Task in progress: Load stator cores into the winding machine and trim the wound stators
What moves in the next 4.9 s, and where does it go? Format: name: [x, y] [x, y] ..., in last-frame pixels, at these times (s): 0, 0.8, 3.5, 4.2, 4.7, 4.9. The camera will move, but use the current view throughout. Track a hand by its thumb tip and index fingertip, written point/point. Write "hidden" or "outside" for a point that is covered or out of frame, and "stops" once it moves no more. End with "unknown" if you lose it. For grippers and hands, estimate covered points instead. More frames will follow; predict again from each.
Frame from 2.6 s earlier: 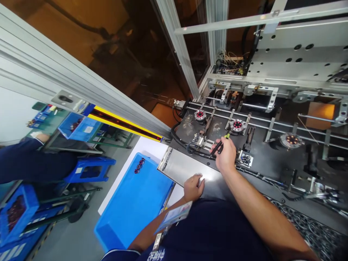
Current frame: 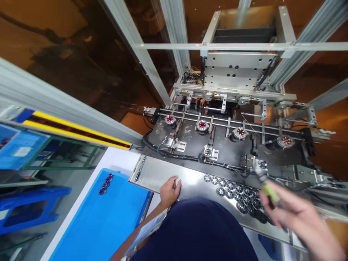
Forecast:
green-and-black cutting pliers: [268, 190] [186, 181] stops
black pen-shaped tool: [140, 169] [138, 165] hidden [217, 205] [231, 218] [230, 221]
red wound stator: [170, 119] [170, 119] [164, 113] [168, 179] [165, 167] [161, 173]
left hand: [180, 179]/[178, 178] [140, 168]/[136, 166] [171, 120]/[163, 119] [162, 189]/[144, 179] [163, 173]/[162, 174] [165, 176]/[163, 174]
right hand: [266, 201]/[259, 176] [182, 192]/[186, 179] unknown

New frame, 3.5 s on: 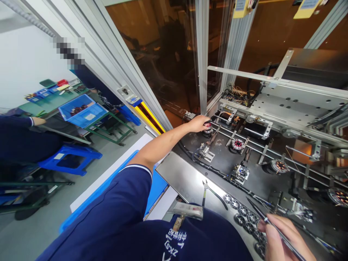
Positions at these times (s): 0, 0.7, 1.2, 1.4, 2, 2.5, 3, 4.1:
black pen-shaped tool: hidden [261, 237] [270, 259] outside [247, 245] [236, 235] [216, 207] hidden
red wound stator: [207, 124] [216, 186] [192, 171] [184, 174] [184, 171] stops
left hand: [212, 131]/[206, 129] [213, 192]/[202, 177] [191, 176]/[190, 176] [189, 179]/[188, 176] [205, 214]/[203, 205] [205, 222]/[207, 212] [206, 205]/[206, 200] [227, 151]/[226, 143]

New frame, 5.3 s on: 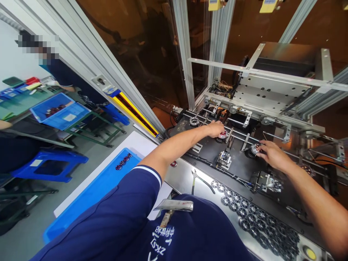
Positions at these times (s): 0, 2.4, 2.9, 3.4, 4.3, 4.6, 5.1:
red wound stator: [222, 134] [171, 169] stops
copper wound stator: [257, 149] [180, 171] stops
copper wound stator: hidden [304, 169] [304, 169] [254, 173] [175, 179] stops
bare grey stator core: [214, 184] [214, 184] [214, 184] [214, 184] [214, 184] [215, 186] [195, 187]
left hand: [222, 138]/[222, 134] [173, 175]/[167, 164] [174, 174]/[169, 164] [173, 175]/[169, 163] [187, 190]/[188, 183] [195, 196]/[197, 190] [188, 188]/[198, 181]
right hand: [255, 152]/[256, 149] [301, 169]/[307, 169] [302, 168]/[306, 168] [242, 177]/[239, 171] [219, 193]/[218, 187] [214, 189]/[215, 184] [196, 191]/[194, 186]

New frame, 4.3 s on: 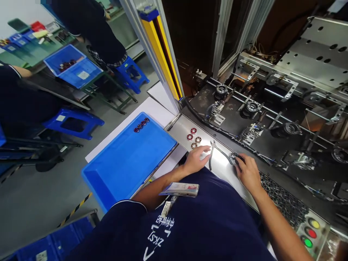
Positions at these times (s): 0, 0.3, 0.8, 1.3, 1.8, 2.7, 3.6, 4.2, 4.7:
bare grey stator core: [233, 157] [232, 157] [224, 150] [223, 147] [225, 160] [220, 89] stops
left hand: [208, 155]/[210, 149] [215, 161]/[217, 156] [219, 148]/[224, 147] [225, 149]/[224, 144] [226, 167]/[232, 158] [188, 133]/[182, 126] [189, 134]/[182, 126] [187, 132]/[180, 126] [207, 145]/[203, 133]
right hand: [236, 163]/[236, 159] [230, 160]/[232, 156] [223, 154]/[223, 149] [230, 151]/[223, 147] [229, 165]/[226, 177] [219, 89]/[219, 87] [218, 92]/[219, 89] [235, 93]/[227, 82] [239, 175]/[240, 174]

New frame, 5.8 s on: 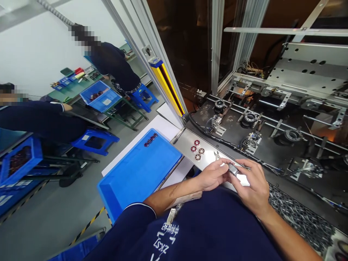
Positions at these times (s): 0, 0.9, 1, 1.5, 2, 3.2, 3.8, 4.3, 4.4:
bare grey stator core: [233, 169] [236, 179] [242, 161] [249, 116] stops
bare grey stator core: hidden hidden hidden [243, 166] [241, 167] [242, 162] [254, 171] [295, 134] [290, 134]
left hand: [228, 166]/[232, 165] [235, 180]/[242, 174] [233, 166]/[236, 159] [225, 164]/[226, 162] [239, 178]/[244, 174] [242, 172]/[237, 156] [248, 183]/[254, 177] [243, 183]/[251, 178] [241, 184]/[250, 179]
right hand: [233, 172]/[232, 167] [240, 185]/[233, 194] [248, 163]/[237, 168] [246, 118]/[246, 115] [244, 121]/[244, 118] [242, 166]/[237, 155] [255, 179]/[241, 180] [299, 132]/[297, 136] [292, 136]/[292, 135]

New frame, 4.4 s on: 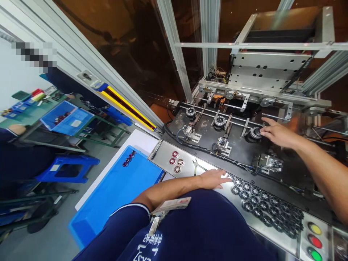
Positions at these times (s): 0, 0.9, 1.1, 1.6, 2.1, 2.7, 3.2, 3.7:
bare grey stator core: [235, 190] [233, 188] [230, 189] [234, 199] [228, 207] [280, 167] [303, 150] [302, 149]
left hand: [222, 189]/[230, 181] [225, 195]/[229, 190] [226, 195]/[228, 191] [235, 207]/[231, 193] [231, 217]/[228, 199] [210, 174]/[209, 163] [204, 165]/[203, 162] [204, 165]/[203, 163]

